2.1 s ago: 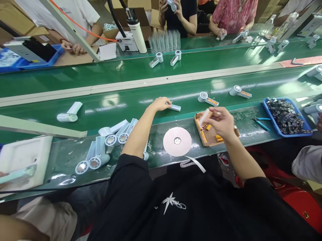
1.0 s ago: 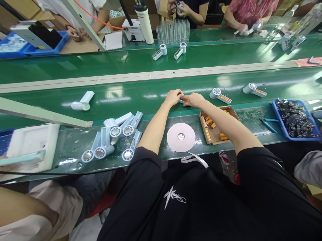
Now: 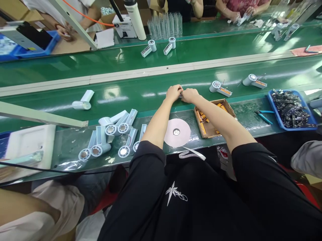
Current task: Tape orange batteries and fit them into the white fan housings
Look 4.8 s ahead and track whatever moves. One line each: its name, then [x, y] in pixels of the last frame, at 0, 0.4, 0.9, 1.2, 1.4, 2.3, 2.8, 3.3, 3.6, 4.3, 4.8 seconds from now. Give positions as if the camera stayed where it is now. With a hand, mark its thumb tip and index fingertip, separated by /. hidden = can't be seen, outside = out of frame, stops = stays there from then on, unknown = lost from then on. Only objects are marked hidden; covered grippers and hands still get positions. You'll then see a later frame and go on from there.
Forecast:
white tape roll: [177, 133] [177, 133] [176, 126] [165, 114] [164, 118] [183, 125] [188, 126] [178, 134] stops
white fan housing: [181, 94] [186, 94] [202, 91] stops
white fan housing: [139, 141] [139, 141] [139, 141] [139, 141] [139, 141] [139, 141] [139, 141] [139, 141] [147, 134] [175, 99] [179, 98]
orange battery: [198, 93] [211, 92] stops
orange battery: hidden hidden hidden hidden hidden [215, 128] [225, 121] [246, 117] [231, 129] [204, 120] [184, 91]
left hand: [180, 91]/[181, 92] [180, 93]/[184, 89] [176, 143]/[176, 129] [178, 133]/[170, 119] [178, 136]/[169, 123] [183, 138]/[185, 128] [195, 139]/[190, 126] [168, 140]/[161, 129] [148, 141]/[147, 134] [171, 101]/[173, 102] [175, 102]/[177, 101]
right hand: [181, 101]/[181, 96] [192, 93]/[190, 94] [208, 146]/[204, 143] [196, 159]/[198, 160] [205, 138]/[201, 136] [203, 135]/[207, 123] [216, 123]/[218, 112] [219, 128]/[221, 110] [225, 132]/[231, 117] [201, 126]/[200, 114] [181, 95]/[181, 88]

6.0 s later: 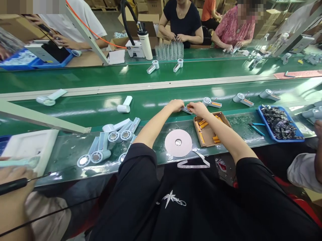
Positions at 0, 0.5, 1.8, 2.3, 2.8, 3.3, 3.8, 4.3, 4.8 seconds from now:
white tape roll: [178, 143] [178, 143] [182, 140] [170, 127] [184, 132] [185, 131] [188, 138] [205, 153] [193, 155]
white fan housing: [185, 109] [187, 109] [214, 104] stops
orange battery: [189, 107] [191, 109] [219, 106] stops
orange battery: hidden hidden hidden hidden [212, 119] [204, 132] [213, 129] [224, 130] [224, 137]
left hand: [181, 111]/[183, 111] [187, 108]/[186, 109] [176, 157]/[182, 143] [175, 141]/[170, 130] [183, 149]/[183, 137] [181, 146]/[184, 136] [194, 154]/[190, 146] [203, 162]/[195, 145] [188, 156]/[185, 153]
right hand: [189, 109]/[187, 106] [192, 108]/[190, 105] [196, 157]/[199, 162] [212, 133]/[208, 130] [211, 122]/[211, 118] [201, 140]/[201, 131] [218, 127]/[214, 125] [220, 130]/[219, 126] [220, 140]/[225, 135]

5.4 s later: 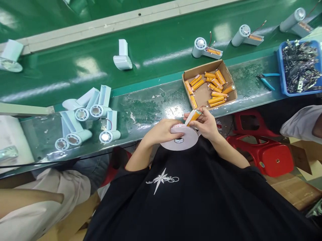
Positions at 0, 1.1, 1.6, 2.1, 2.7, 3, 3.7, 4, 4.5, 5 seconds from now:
white tape roll: [179, 137] [133, 117] [133, 117] [133, 117] [133, 117] [133, 117] [152, 109] [132, 95] [162, 105] [171, 106]
white fan housing: [123, 58] [123, 58] [155, 57] [159, 58] [164, 59] [163, 59] [179, 41] stops
orange battery: [194, 117] [234, 91] [223, 65] [161, 41] [170, 57] [168, 60] [189, 45] stops
left hand: [185, 133]/[184, 129] [131, 58]/[127, 56] [154, 69]/[159, 67] unknown
right hand: [188, 124]/[195, 116] [236, 94]/[239, 84] [219, 79]/[229, 60] [161, 51]/[164, 38] [171, 63]/[170, 58] [170, 67]/[168, 61] [185, 120]/[181, 110] [185, 145]/[185, 143] [199, 90]/[197, 87] [217, 85]/[224, 81]

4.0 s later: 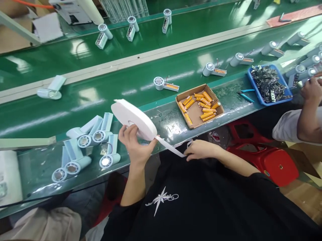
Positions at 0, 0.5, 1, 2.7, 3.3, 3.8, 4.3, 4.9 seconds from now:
white tape roll: [134, 120] [160, 125] [167, 124] [161, 127] stops
white fan housing: [109, 155] [109, 155] [109, 155] [121, 143] [153, 90] [154, 89] [157, 90] [160, 88]
orange battery: hidden hidden [205, 102] [217, 96] [148, 79] [143, 84] [152, 86] [160, 86]
left hand: [156, 136]/[140, 124] [170, 141]/[161, 129] [175, 140]/[169, 129] [125, 147]/[124, 143] [153, 94]/[154, 94] [155, 85]/[156, 86] [156, 80]/[158, 81] [159, 81]/[161, 81]
right hand: [184, 160]/[184, 158] [191, 108]/[189, 105] [202, 105]/[208, 100] [233, 90]/[244, 81] [164, 82]/[167, 74] [158, 86]/[158, 83] [161, 90]/[160, 88] [167, 92]/[164, 87]

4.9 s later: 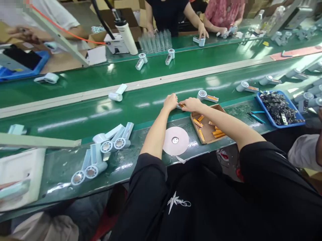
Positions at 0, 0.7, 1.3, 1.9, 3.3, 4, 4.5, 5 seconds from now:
white tape roll: [175, 141] [175, 141] [172, 135] [168, 133] [165, 135] [167, 136] [162, 135] [164, 134]
white fan housing: [179, 106] [181, 103] [212, 102] stops
orange battery: [182, 105] [198, 104] [218, 104] stops
left hand: [176, 99]/[178, 99] [175, 126]/[173, 119] [176, 151]/[175, 137] [172, 145]/[170, 136] [171, 146]/[169, 141] [171, 145]/[170, 143] [175, 146]/[168, 140] unknown
right hand: [183, 109]/[180, 105] [183, 108]/[181, 106] [189, 111]/[189, 110] [184, 160]/[185, 159] [193, 139]/[190, 141] [195, 141]/[195, 143] [202, 144]/[202, 146] [198, 157]/[196, 147]

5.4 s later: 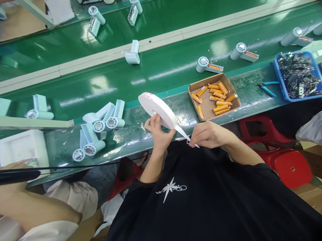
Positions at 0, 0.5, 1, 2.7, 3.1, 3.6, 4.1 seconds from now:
white tape roll: [158, 110] [164, 112] [175, 113] [162, 113] stops
white fan housing: [133, 54] [133, 54] [133, 54] [149, 41] [185, 60] [186, 64] [189, 66]
orange battery: hidden hidden [217, 99] [236, 100] [225, 74] [193, 65] [192, 72]
left hand: [174, 126]/[161, 113] [177, 126]/[165, 113] [178, 128]/[176, 117] [158, 49]/[151, 45] [178, 76]/[182, 77] [188, 64]/[188, 66] [190, 61]/[191, 63]
right hand: [191, 144]/[188, 149] [199, 102]/[202, 96] [214, 108]/[216, 98] [235, 106]/[248, 86] [221, 80]/[227, 59] [192, 70]/[188, 62] [191, 77]/[190, 71]

